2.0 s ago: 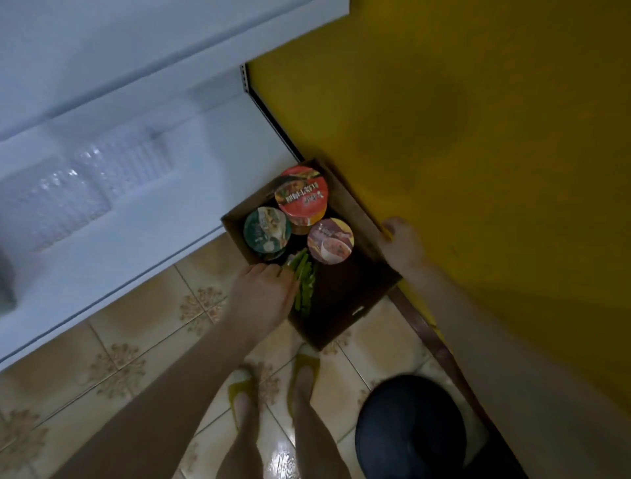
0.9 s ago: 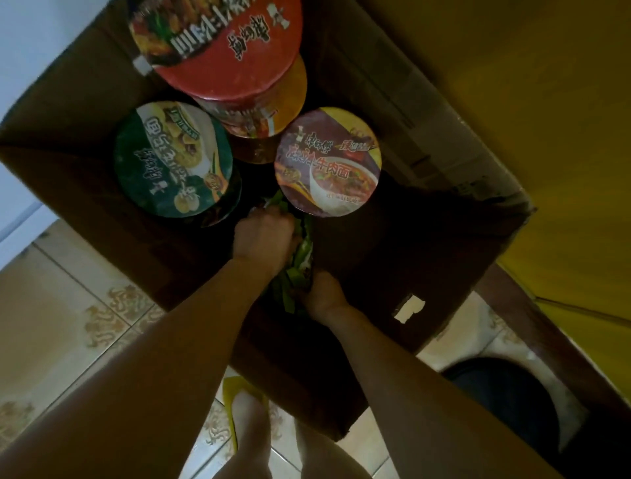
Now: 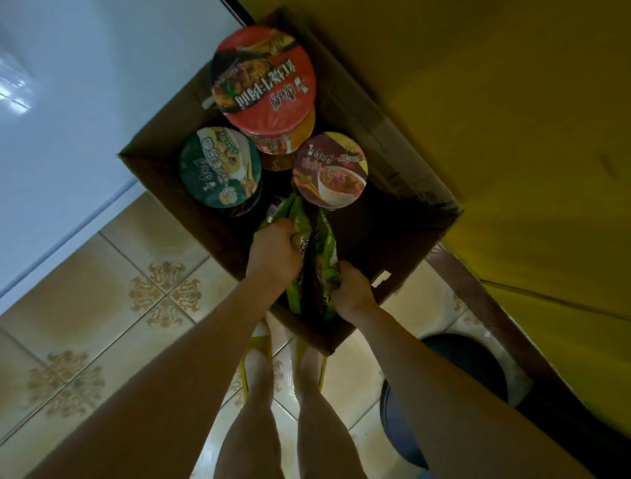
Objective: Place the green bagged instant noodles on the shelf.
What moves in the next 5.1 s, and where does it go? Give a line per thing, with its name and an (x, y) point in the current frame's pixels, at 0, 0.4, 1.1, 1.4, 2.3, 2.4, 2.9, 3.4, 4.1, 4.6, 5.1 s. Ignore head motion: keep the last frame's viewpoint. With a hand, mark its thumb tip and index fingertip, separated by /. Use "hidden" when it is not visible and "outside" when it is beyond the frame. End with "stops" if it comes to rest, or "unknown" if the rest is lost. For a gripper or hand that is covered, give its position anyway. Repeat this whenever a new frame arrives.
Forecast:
green instant noodle bag: (325, 265) (343, 293) hidden hidden hidden hidden hidden hidden hidden hidden hidden
green instant noodle bag: (295, 242) (255, 250) hidden hidden hidden hidden hidden hidden hidden hidden hidden
left hand: (292, 234)/(292, 241) (255, 231)/(254, 240) unknown
right hand: (329, 274)/(329, 268) (350, 288)/(348, 271) unknown

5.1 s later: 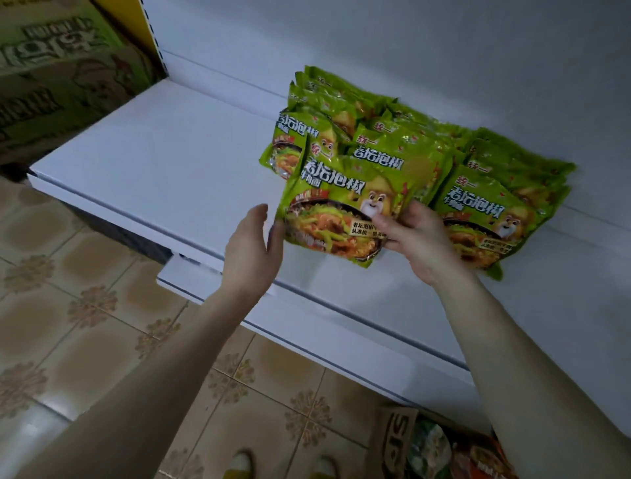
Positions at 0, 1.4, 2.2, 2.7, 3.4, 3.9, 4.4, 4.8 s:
green instant noodle bag: (338, 205) (293, 156) stops
left hand: (278, 217)/(265, 201) (278, 247)/(269, 236) (355, 309)/(347, 312) outside outside outside outside outside
right hand: (371, 215)/(375, 202) (317, 163)/(344, 164) (410, 250)/(418, 244) outside outside outside outside outside

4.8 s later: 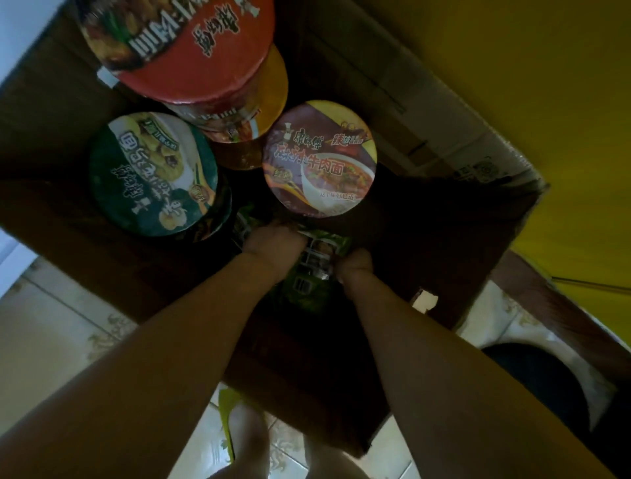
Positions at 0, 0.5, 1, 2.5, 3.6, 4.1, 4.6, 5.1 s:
green instant noodle bag: (317, 269) (330, 275) hidden hidden hidden hidden hidden hidden
green instant noodle bag: (260, 247) (283, 302) (223, 477) hidden hidden hidden hidden hidden
left hand: (284, 256)/(297, 240) (269, 286)/(290, 269) unknown
right hand: (329, 258)/(338, 263) (356, 284)/(350, 283) (542, 275)/(491, 249) unknown

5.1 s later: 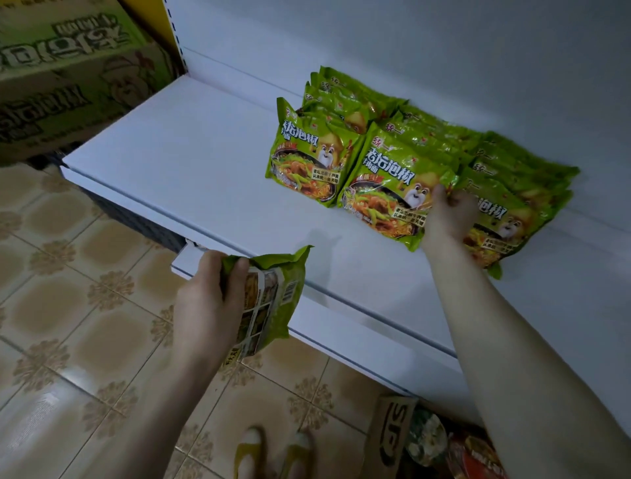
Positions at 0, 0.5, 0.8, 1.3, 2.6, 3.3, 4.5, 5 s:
green instant noodle bag: (266, 304) (297, 294) (305, 291) (342, 259) (467, 253) (477, 236) (471, 235) (471, 235)
left hand: (244, 257)/(234, 274) (280, 239)/(264, 264) (291, 235)/(278, 254) (321, 211)/(314, 226) (447, 263)/(427, 252) (436, 309)/(414, 278) (470, 366)/(455, 353) outside
right hand: (443, 184)/(440, 200) (424, 192)/(430, 198) (429, 195)/(439, 197) (428, 199)/(425, 201) (496, 280)/(494, 269) (491, 260)/(512, 245) (540, 314)/(545, 304) outside

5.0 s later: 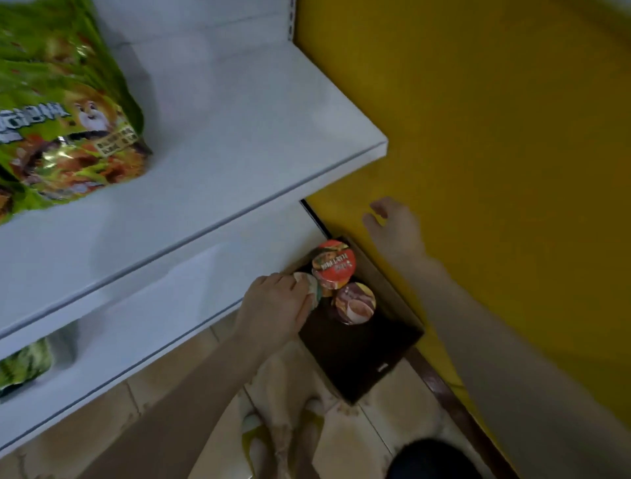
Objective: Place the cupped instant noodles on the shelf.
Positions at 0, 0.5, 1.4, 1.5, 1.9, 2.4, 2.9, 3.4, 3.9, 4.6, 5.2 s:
purple instant noodle cup: (354, 303) (354, 303) (357, 303) (356, 303) (358, 312) (356, 343) (355, 347) (356, 349) (370, 357) (458, 337) hidden
purple instant noodle cup: hidden hidden hidden hidden hidden (352, 306) (351, 306) (356, 309) (370, 306) (462, 227) hidden
left hand: (309, 293)/(298, 296) (342, 339)/(338, 338) (334, 322)/(326, 324) (333, 318)/(327, 317) (334, 306)/(329, 310) (333, 302)/(325, 307) (345, 303)/(338, 302) (349, 304)/(344, 302) (364, 298)/(357, 297) (457, 207)/(411, 223) unknown
right hand: (366, 209)/(372, 200) (420, 287)/(425, 282) (372, 305)/(377, 308) (369, 305)/(375, 309) (378, 310)/(375, 310) (369, 328)/(367, 330) (369, 330)/(367, 332) (373, 332)/(367, 334) (388, 335)/(383, 337) (485, 292)/(473, 305) unknown

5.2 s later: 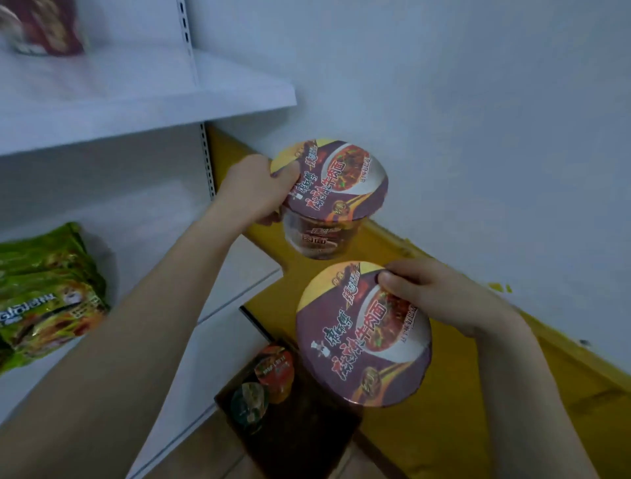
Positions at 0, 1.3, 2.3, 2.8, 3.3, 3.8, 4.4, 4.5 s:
purple instant noodle cup: (364, 334) outside outside (130, 7) (132, 11) outside outside outside
purple instant noodle cup: (327, 195) outside outside outside outside outside stops
left hand: (299, 158)/(286, 189) outside outside outside outside outside outside outside
right hand: (372, 271)/(380, 291) outside outside outside outside outside outside outside

